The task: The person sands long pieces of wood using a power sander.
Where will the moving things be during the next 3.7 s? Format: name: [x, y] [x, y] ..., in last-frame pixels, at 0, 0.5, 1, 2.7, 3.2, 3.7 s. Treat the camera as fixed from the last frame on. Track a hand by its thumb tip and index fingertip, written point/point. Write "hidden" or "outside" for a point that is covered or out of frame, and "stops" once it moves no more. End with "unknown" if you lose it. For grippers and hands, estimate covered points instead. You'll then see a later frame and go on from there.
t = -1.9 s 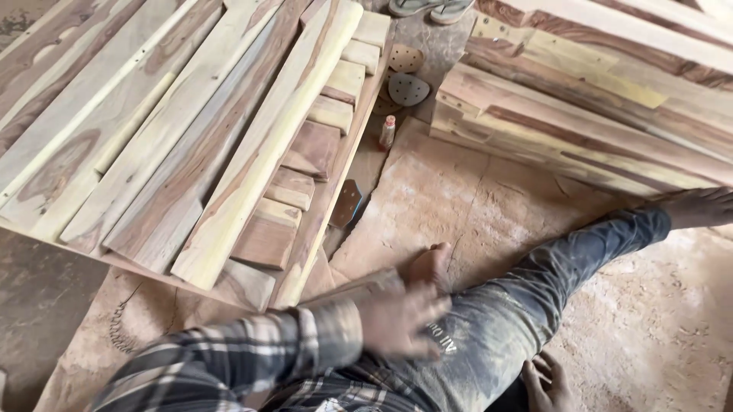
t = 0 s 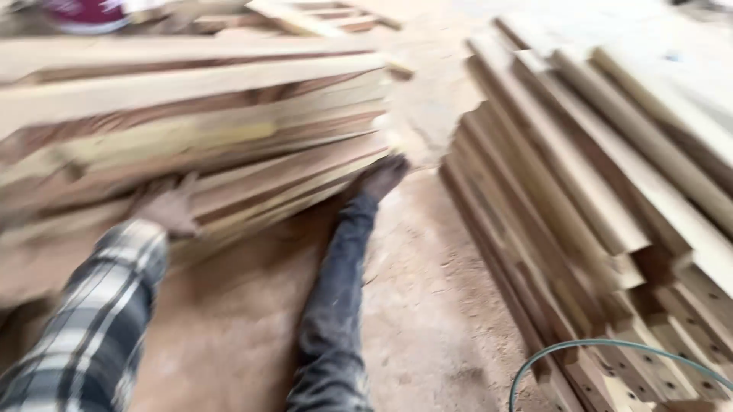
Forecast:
long reddish-brown wooden plank: [200, 204] [213, 221] outside outside hidden hidden
left hand: [204, 230]/[191, 167] [224, 254]/[201, 185] outside/[270, 329] [298, 399]/[306, 375] unknown

